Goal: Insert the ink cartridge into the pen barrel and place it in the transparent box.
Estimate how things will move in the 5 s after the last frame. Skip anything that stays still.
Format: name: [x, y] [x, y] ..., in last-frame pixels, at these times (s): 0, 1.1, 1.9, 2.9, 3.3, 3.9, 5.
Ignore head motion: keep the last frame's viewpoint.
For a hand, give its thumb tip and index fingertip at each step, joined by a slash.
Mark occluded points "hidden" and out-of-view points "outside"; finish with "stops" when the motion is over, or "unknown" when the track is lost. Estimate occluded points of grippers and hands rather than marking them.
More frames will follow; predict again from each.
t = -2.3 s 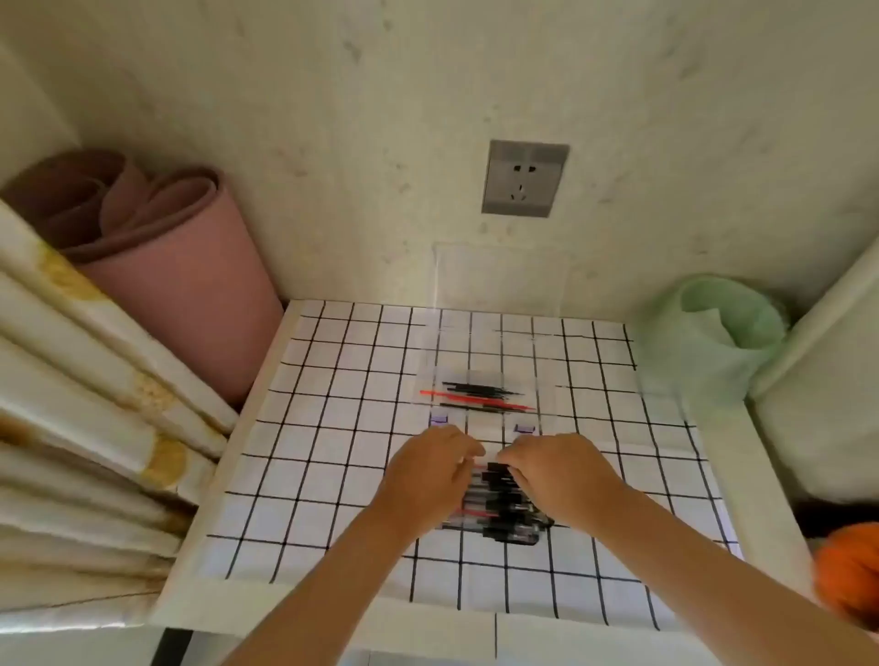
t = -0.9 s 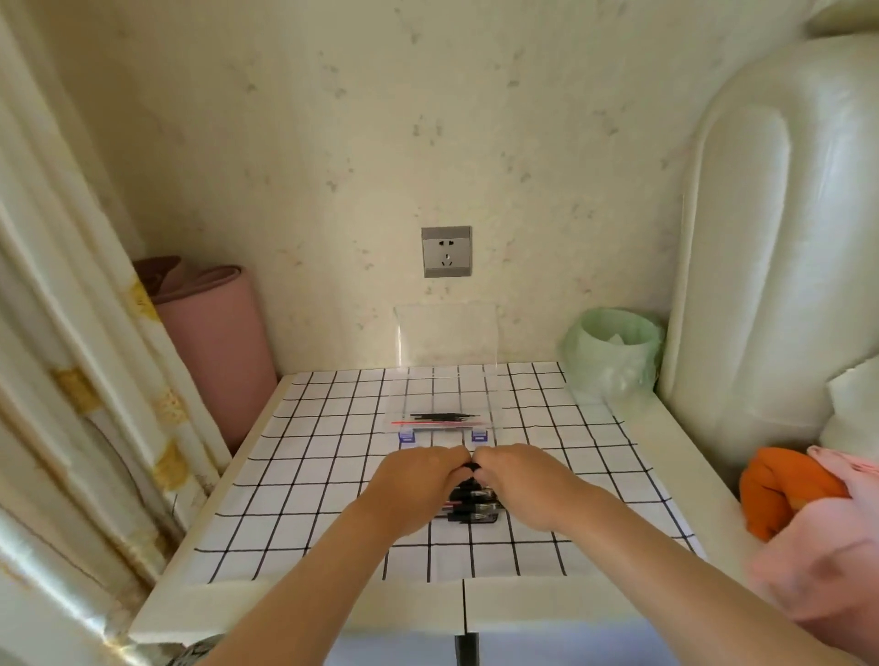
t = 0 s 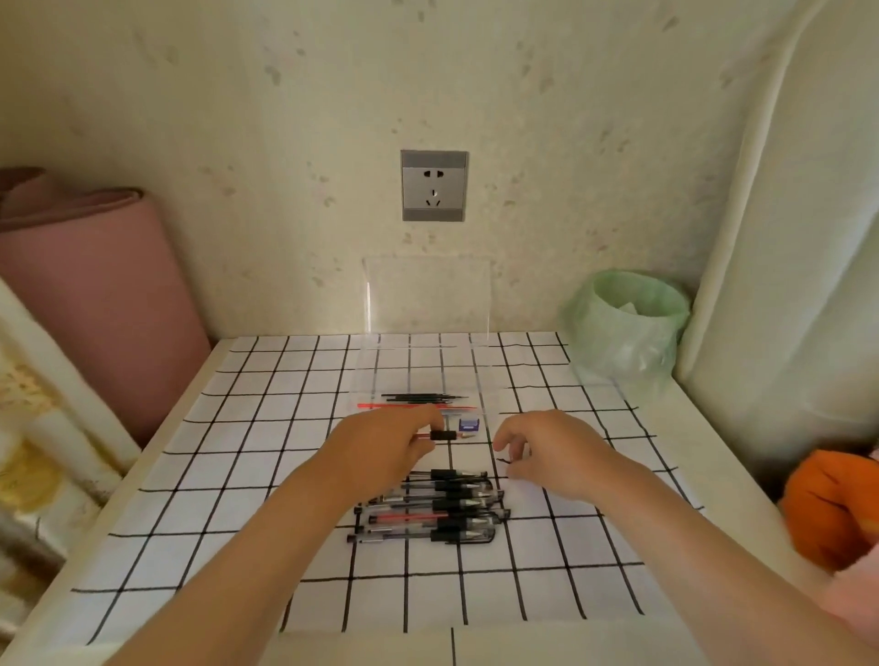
clear pen barrel with black grip (red ink): [429, 435] [407, 429] [426, 425] [416, 425] [409, 423] [372, 413] [396, 446]
red ink cartridge: hidden hidden hidden hidden hidden [432, 415] [418, 458]
left hand: [434, 431]/[446, 419] [411, 430]/[416, 420] [426, 412]/[421, 423] [429, 421]/[425, 420] [426, 422]/[425, 424] [398, 411]/[394, 419] [416, 444]/[416, 440]
right hand: [505, 470]/[492, 448] [419, 432]/[420, 428] [440, 424]/[440, 421] [440, 430]/[438, 423] [437, 434]/[437, 425] [457, 413]/[451, 413] [496, 431]/[494, 435]

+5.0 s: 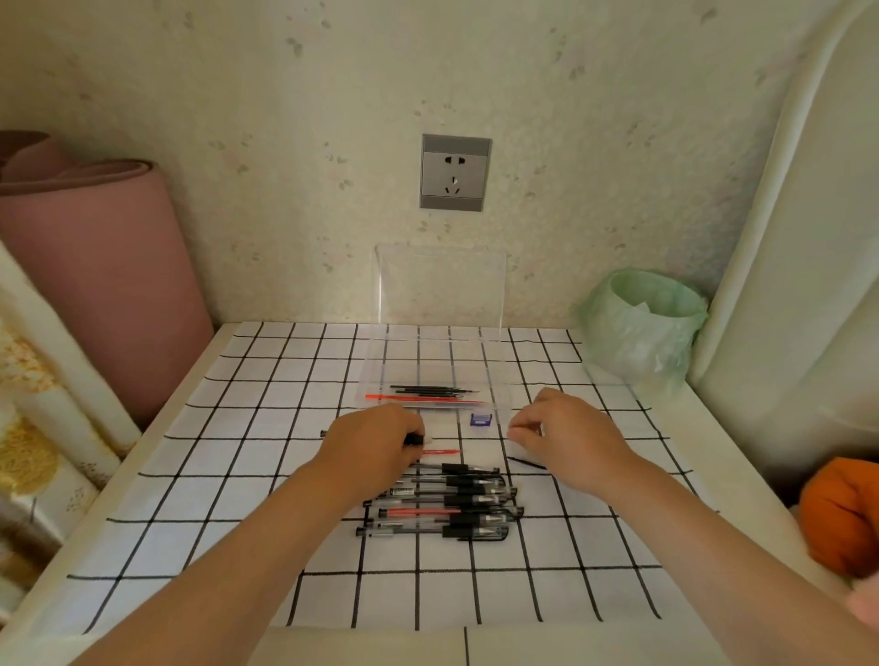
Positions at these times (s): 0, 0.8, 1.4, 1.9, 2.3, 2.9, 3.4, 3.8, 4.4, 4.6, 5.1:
clear pen barrel with black grip (red ink): [407, 438] [392, 398] [374, 399] [387, 403] [387, 403] [357, 406] [370, 417] [408, 426] [444, 433] [446, 437] [435, 430]
red ink cartridge: [423, 398] [423, 398] [423, 398] [430, 399] [425, 385] [426, 403] [436, 419] [452, 423] hidden hidden hidden
small silver pen tip: hidden [525, 440] [525, 440] [525, 440] [525, 440] [525, 440] [525, 440] [525, 440] [525, 440] [530, 442] [482, 414]
left hand: [427, 437]/[427, 433] [406, 400]/[411, 391] [377, 397]/[380, 407] [394, 403]/[397, 406] [404, 401]/[397, 409] [382, 406]/[396, 410] [397, 418]/[414, 419] [436, 427]/[444, 431] [469, 431]/[488, 434] [472, 438]/[484, 442] [463, 430]/[474, 433]
right hand: [510, 426]/[507, 430] [493, 398]/[484, 394] [470, 389]/[466, 396] [469, 391]/[462, 397] [462, 386]/[460, 383] [476, 407]/[467, 408] [479, 417]/[472, 415] [469, 426]/[470, 418] [545, 419]/[522, 419] [536, 439]/[520, 432] [501, 411]/[483, 413]

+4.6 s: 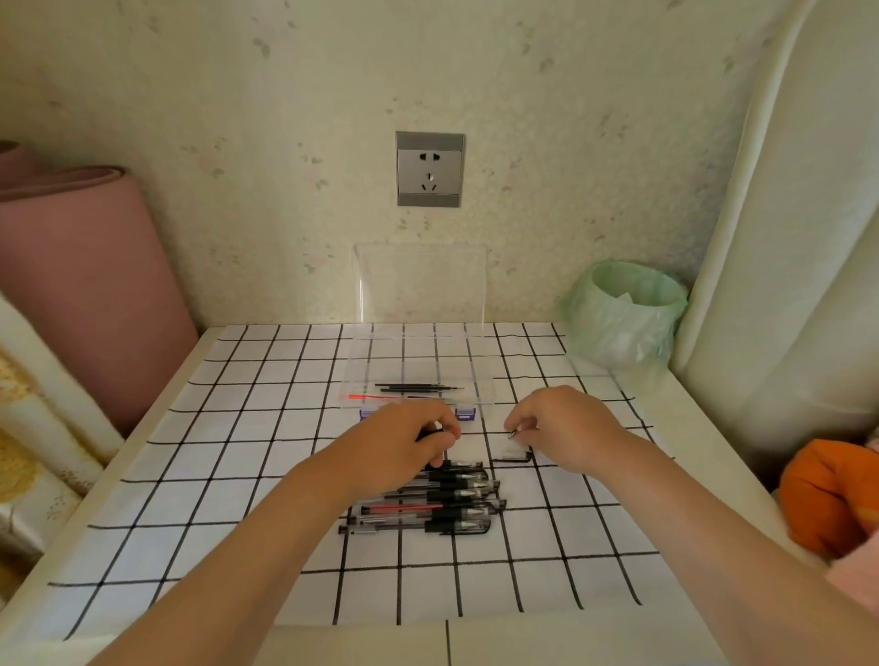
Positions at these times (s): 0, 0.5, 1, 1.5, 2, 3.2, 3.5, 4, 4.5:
clear pen barrel with black grip (red ink): [426, 433] [416, 426] [408, 418] [412, 421] [418, 420] [421, 415] [424, 428] [425, 415] [430, 432]
clear pen cap with black clip: [514, 457] [514, 457] [514, 457] [514, 457] [514, 457] [514, 457] [514, 457] [514, 457] [496, 441]
small silver pen tip: [512, 435] [461, 409] [446, 405] [445, 417] [445, 421] [450, 414] [452, 431] [459, 416] [463, 434]
left hand: [452, 433]/[464, 436] [443, 425]/[454, 428] [434, 415]/[450, 415] [444, 421]/[447, 416] [434, 428]/[443, 418] [432, 420]/[448, 420] [434, 433]/[445, 439] [433, 419]/[449, 410] [436, 431]/[450, 430]
right hand: [519, 432]/[503, 425] [480, 405]/[463, 408] [456, 402]/[447, 398] [445, 422]/[439, 409] [448, 410]/[445, 432] [446, 425]/[450, 425] [446, 435]/[447, 435] [475, 416]/[468, 407] [494, 446]/[494, 434]

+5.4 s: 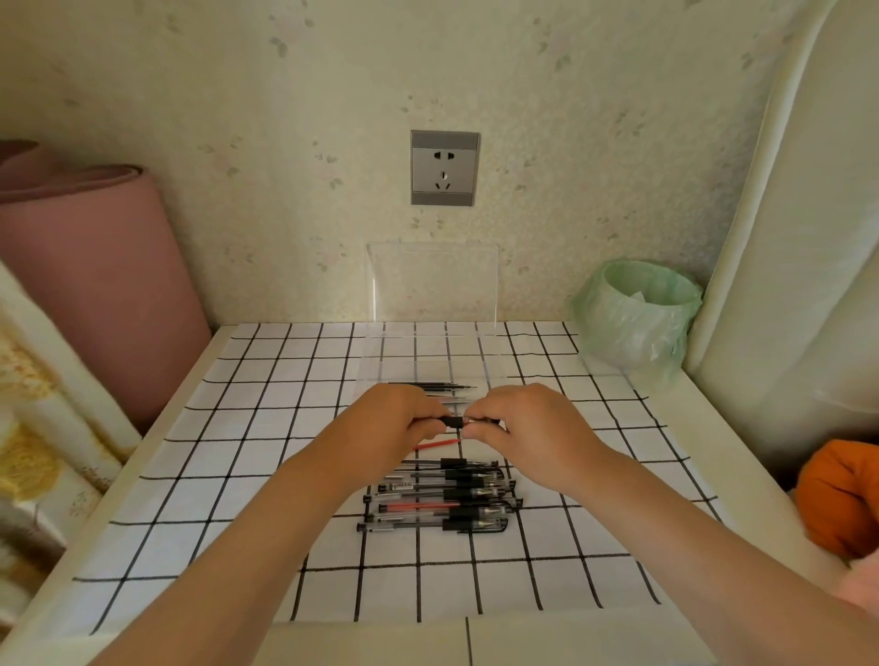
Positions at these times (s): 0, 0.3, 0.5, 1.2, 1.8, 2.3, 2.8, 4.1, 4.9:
clear pen barrel with black grip (red ink): [442, 420] [425, 416] [418, 407] [410, 355] [415, 366] stops
clear pen cap with black clip: [478, 420] [452, 417] [455, 409] [449, 346] [449, 371] stops
clear pen barrel with black grip (black ink): [442, 464] [442, 464] [442, 464] [442, 464] [442, 464] [442, 464] [434, 449] [416, 429] [422, 438]
clear pen cap with black clip: hidden hidden hidden hidden hidden hidden [464, 449] [443, 432] hidden
left hand: [442, 421]/[454, 422] [430, 419]/[447, 413] [425, 411]/[437, 396] [364, 393]/[363, 378] [377, 406]/[364, 347] [409, 447]/[422, 434] [418, 450]/[429, 435] [415, 433]/[407, 438] [426, 438]/[426, 439]
right hand: [460, 424]/[462, 430] [443, 419]/[446, 443] [436, 416]/[423, 408] [441, 345]/[436, 349] [436, 358]/[426, 349] [461, 454]/[453, 451] [460, 442]/[449, 433] [422, 436]/[422, 424] [480, 431]/[466, 421]

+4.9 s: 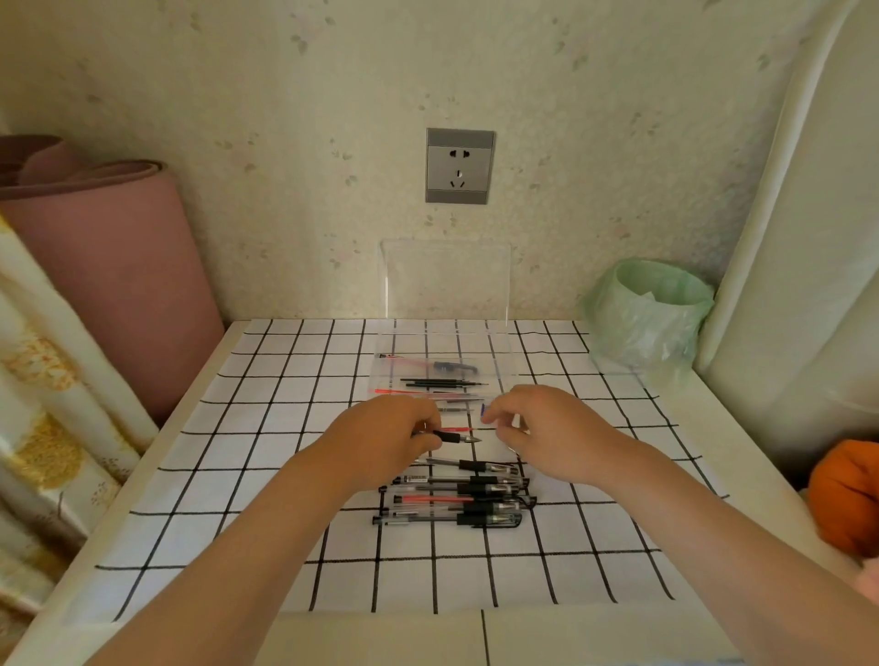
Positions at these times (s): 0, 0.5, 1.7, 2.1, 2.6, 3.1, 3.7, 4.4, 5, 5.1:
clear pen barrel with black grip (black ink): [435, 434] [437, 417] [448, 416] [445, 414] [425, 411] [367, 375] [409, 406] [419, 421] [392, 414] [392, 415]
small silver pen tip: [471, 439] [465, 421] [471, 416] [475, 415] hidden hidden hidden hidden [491, 447] [491, 447]
nearly empty black ink cartridge: hidden hidden hidden hidden [457, 413] [454, 400] [434, 416] [446, 444] stops
left hand: [441, 433]/[441, 435] [444, 420]/[445, 418] [455, 414]/[450, 422] [462, 421]/[449, 415] [439, 405]/[435, 420] [385, 378]/[381, 372] [423, 406]/[424, 397] [422, 427]/[429, 414] [396, 419]/[404, 400] [396, 418]/[403, 402]
right hand: [495, 427]/[480, 417] [461, 423]/[456, 423] [464, 418]/[460, 413] [464, 420]/[473, 409] [467, 414]/[468, 412] [492, 396]/[488, 400] [488, 397]/[489, 400] [478, 437]/[472, 422] [444, 368]/[428, 373] [448, 370]/[433, 373]

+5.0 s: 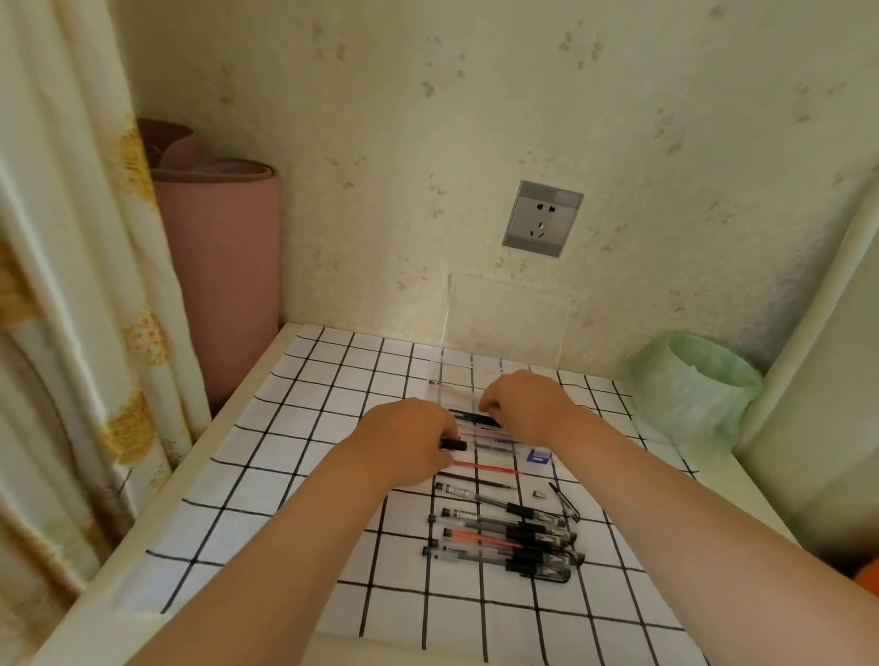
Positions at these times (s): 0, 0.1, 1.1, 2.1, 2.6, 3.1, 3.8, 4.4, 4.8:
clear pen barrel with black grip (black ink): [448, 444] [449, 445] [453, 436] [467, 454] [479, 463] [475, 457] [476, 461] stops
small silver pen tip: [538, 494] [538, 494] [538, 494] [538, 494] [538, 494] [538, 494] [513, 468] stops
full black ink cartridge: [477, 419] [477, 419] [498, 412] [503, 463] [507, 470] [497, 460] hidden hidden hidden
left hand: [455, 449]/[461, 432] [456, 449]/[461, 433] [455, 430]/[476, 424] [492, 461]/[503, 459] [503, 469]/[516, 466] [495, 460]/[516, 455] [496, 463]/[506, 463] [498, 466]/[507, 467] [492, 477]/[497, 466]
right hand: [495, 405]/[477, 407] [498, 408]/[481, 408] [517, 415]/[503, 411] [538, 463]/[522, 458] [527, 476]/[529, 468] [558, 481]/[546, 473] [517, 470]/[516, 462] [510, 472]/[512, 467] [505, 476]/[503, 464]

